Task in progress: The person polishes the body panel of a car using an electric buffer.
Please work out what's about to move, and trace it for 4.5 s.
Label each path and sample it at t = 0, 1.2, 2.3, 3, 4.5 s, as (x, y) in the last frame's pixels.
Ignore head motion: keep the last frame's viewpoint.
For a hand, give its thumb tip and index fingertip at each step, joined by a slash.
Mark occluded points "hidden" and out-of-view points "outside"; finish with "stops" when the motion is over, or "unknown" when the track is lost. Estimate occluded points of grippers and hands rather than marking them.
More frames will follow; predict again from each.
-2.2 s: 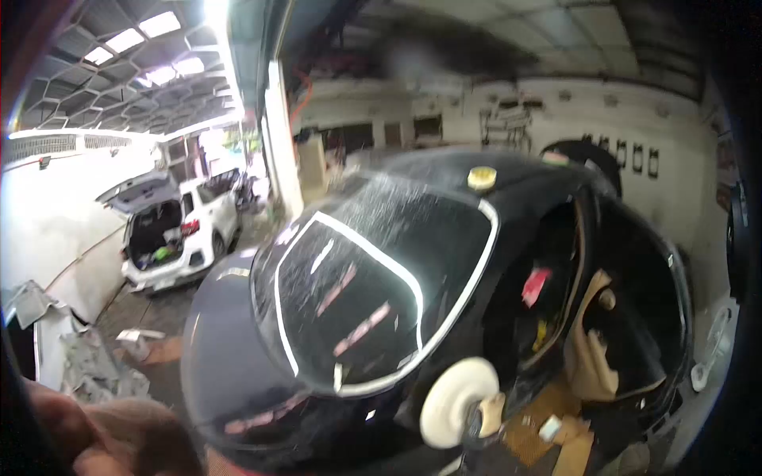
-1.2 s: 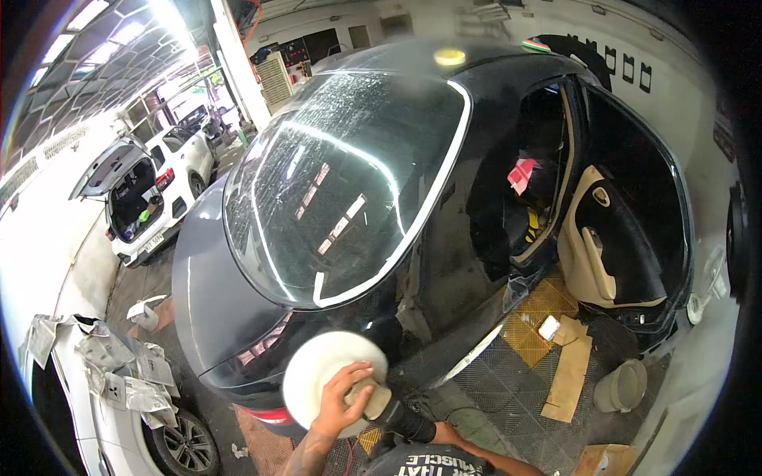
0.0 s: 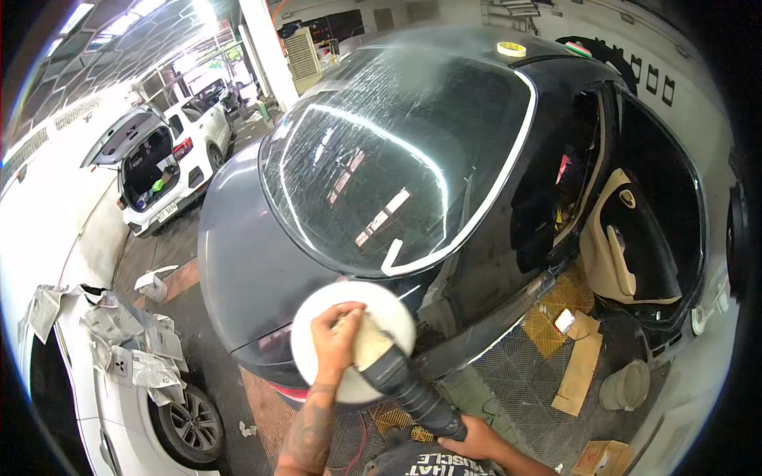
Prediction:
electric buffer with white pad: (376, 355) (457, 336) (460, 338) (411, 363) (469, 331)
left hand: (353, 313)/(358, 309) (462, 297)/(463, 290) (469, 303)/(469, 294) (409, 329)/(409, 321) (477, 297)/(475, 287)
right hand: (436, 443)/(444, 430) (479, 422)/(489, 414) (473, 425)/(482, 415) (469, 431)/(475, 418) (514, 389)/(517, 374)

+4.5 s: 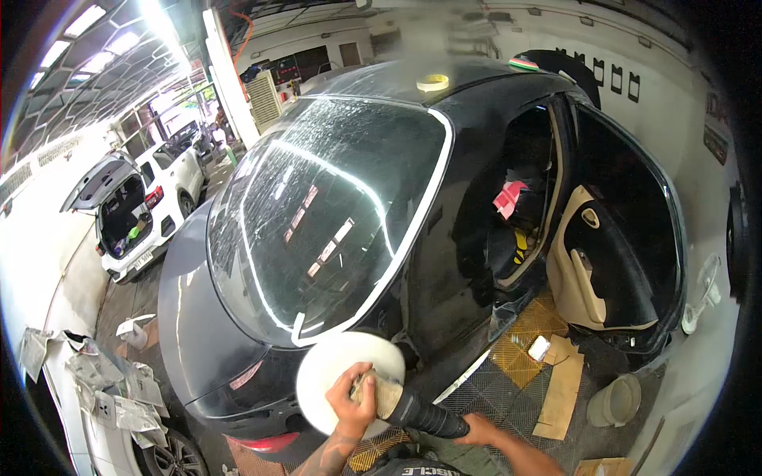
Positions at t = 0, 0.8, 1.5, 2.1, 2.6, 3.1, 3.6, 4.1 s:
electric buffer with white pad: (385, 396) (475, 266) (459, 278) (466, 272) (443, 313) (488, 222) (442, 338) (430, 367)
left hand: (370, 373)/(369, 364) (487, 218)/(485, 209) (473, 228)/(464, 222) (470, 228)/(465, 220) (445, 269)/(437, 262) (508, 177)/(501, 169) (444, 311)/(437, 300) (421, 354)/(414, 345)
right hand: (452, 444)/(459, 427) (511, 351)/(517, 338) (513, 344)/(508, 328) (521, 341)/(521, 329) (508, 354)/(501, 333) (518, 319)/(523, 302) (507, 365)/(498, 351) (508, 374)/(496, 362)

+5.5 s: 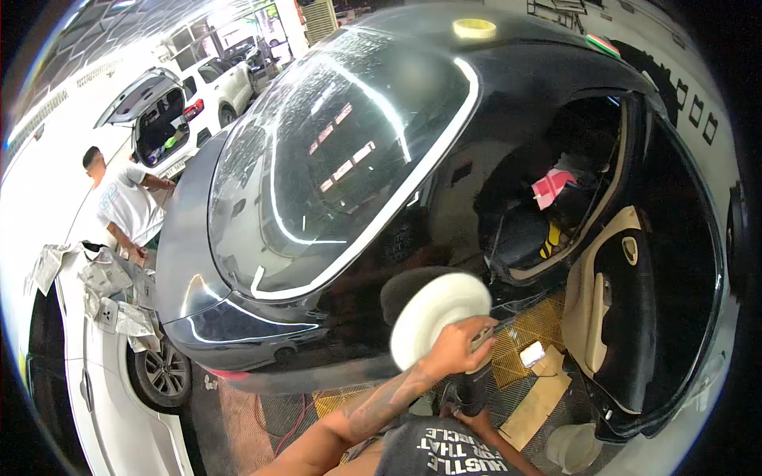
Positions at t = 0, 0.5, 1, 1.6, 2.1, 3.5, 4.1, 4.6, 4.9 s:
electric buffer with white pad: (455, 333) (337, 398) (421, 360) (379, 364) (261, 391) (214, 355) (244, 367) (283, 367) (205, 358)
left hand: (490, 340)/(492, 321) (337, 392)/(337, 381) (448, 371)/(452, 360) (393, 382)/(399, 372) (235, 392)/(238, 386) (192, 319)/(200, 315) (220, 337)/(228, 331) (256, 340)/(263, 334) (180, 325)/(187, 322)
right hand: (451, 415)/(466, 397) (385, 433)/(391, 414) (421, 428)/(434, 411) (370, 432)/(389, 417) (300, 439)/(316, 425) (262, 450)/(286, 440) (304, 465)/(323, 454) (326, 464)/(342, 457) (267, 450)/(284, 436)

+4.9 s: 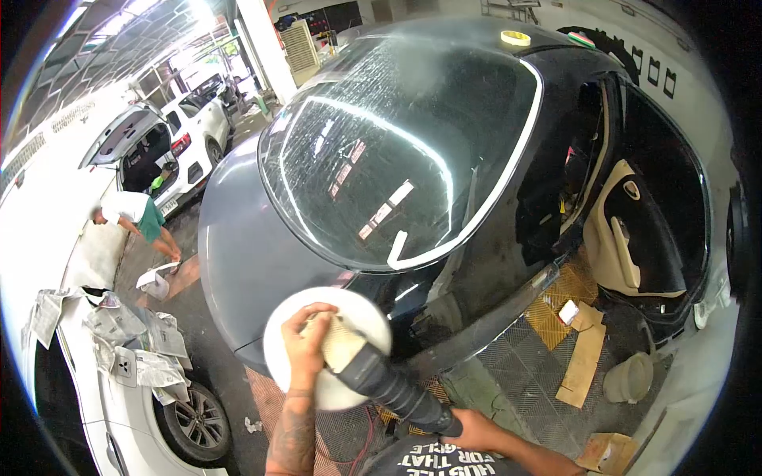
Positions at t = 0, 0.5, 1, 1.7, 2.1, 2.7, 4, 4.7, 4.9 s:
electric buffer with white pad: (352, 357) (401, 347) (326, 388) (397, 377) (313, 412) (249, 388) (309, 385) (326, 374) (369, 353)
left hand: (331, 315)/(337, 310) (385, 305)/(390, 302) (294, 360)/(298, 349) (413, 378)/(416, 367) (289, 408)/(290, 400) (220, 343)/(229, 337) (273, 340)/(283, 333) (298, 333)/(308, 326) (350, 306)/(357, 303)
right hand: (442, 440)/(448, 419) (461, 449)/(469, 431) (420, 450)/(428, 425) (402, 449)/(412, 436) (357, 460)/(374, 449) outside/(343, 454) (403, 463)/(410, 442) (412, 465)/(418, 443) (423, 461)/(433, 441)

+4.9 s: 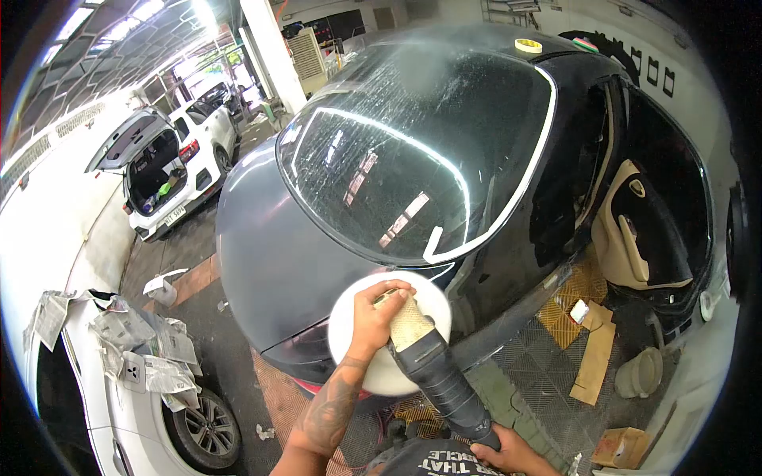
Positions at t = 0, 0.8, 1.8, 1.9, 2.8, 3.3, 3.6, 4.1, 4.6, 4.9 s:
electric buffer with white pad: (416, 343) (473, 334) (379, 402) (399, 395) (492, 345) (458, 367) (469, 366) (451, 367) (451, 349) (433, 350)
left hand: (398, 296)/(403, 293) (488, 296)/(488, 291) (381, 393)/(384, 385) (410, 385)/(412, 376) (533, 320)/(532, 312) (490, 344)/(491, 335) (490, 344)/(492, 334) (446, 336)/(444, 329) (418, 307)/(420, 299) (391, 307)/(394, 298)
right hand: (470, 448)/(475, 430) (482, 428)/(488, 428) (416, 453)/(428, 440) (428, 450)/(442, 437) (490, 415)/(498, 403) (482, 419)/(492, 406) (490, 417)/(496, 400) (502, 412)/(503, 395) (526, 394)/(524, 409) (516, 406)/(512, 401)

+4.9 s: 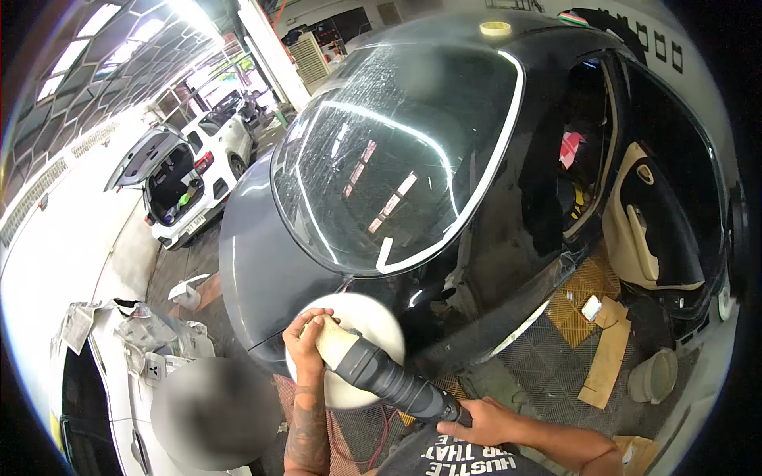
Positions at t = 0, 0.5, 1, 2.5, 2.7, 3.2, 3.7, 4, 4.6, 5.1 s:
electric buffer with white pad: (357, 359) (377, 347) (363, 359) (401, 346) (338, 367) (449, 339) (441, 348) (376, 387) (465, 344) (567, 269)
left hand: (318, 318)/(325, 309) (341, 302)/(347, 296) (327, 320)/(334, 311) (379, 308)/(384, 300) (304, 332)/(309, 324) (441, 309)/(445, 298) (456, 336)/(457, 326) (369, 377)/(370, 366) (488, 323)/(490, 314) (592, 238)/(590, 233)
right hand: (441, 426)/(453, 417) (447, 434)/(461, 414) (449, 413)/(459, 417) (467, 423)/(487, 411) (429, 428)/(443, 410) (479, 418)/(496, 409) (449, 418)/(465, 402) (421, 431)/(427, 415) (470, 411)/(475, 403) (541, 353)/(545, 355)

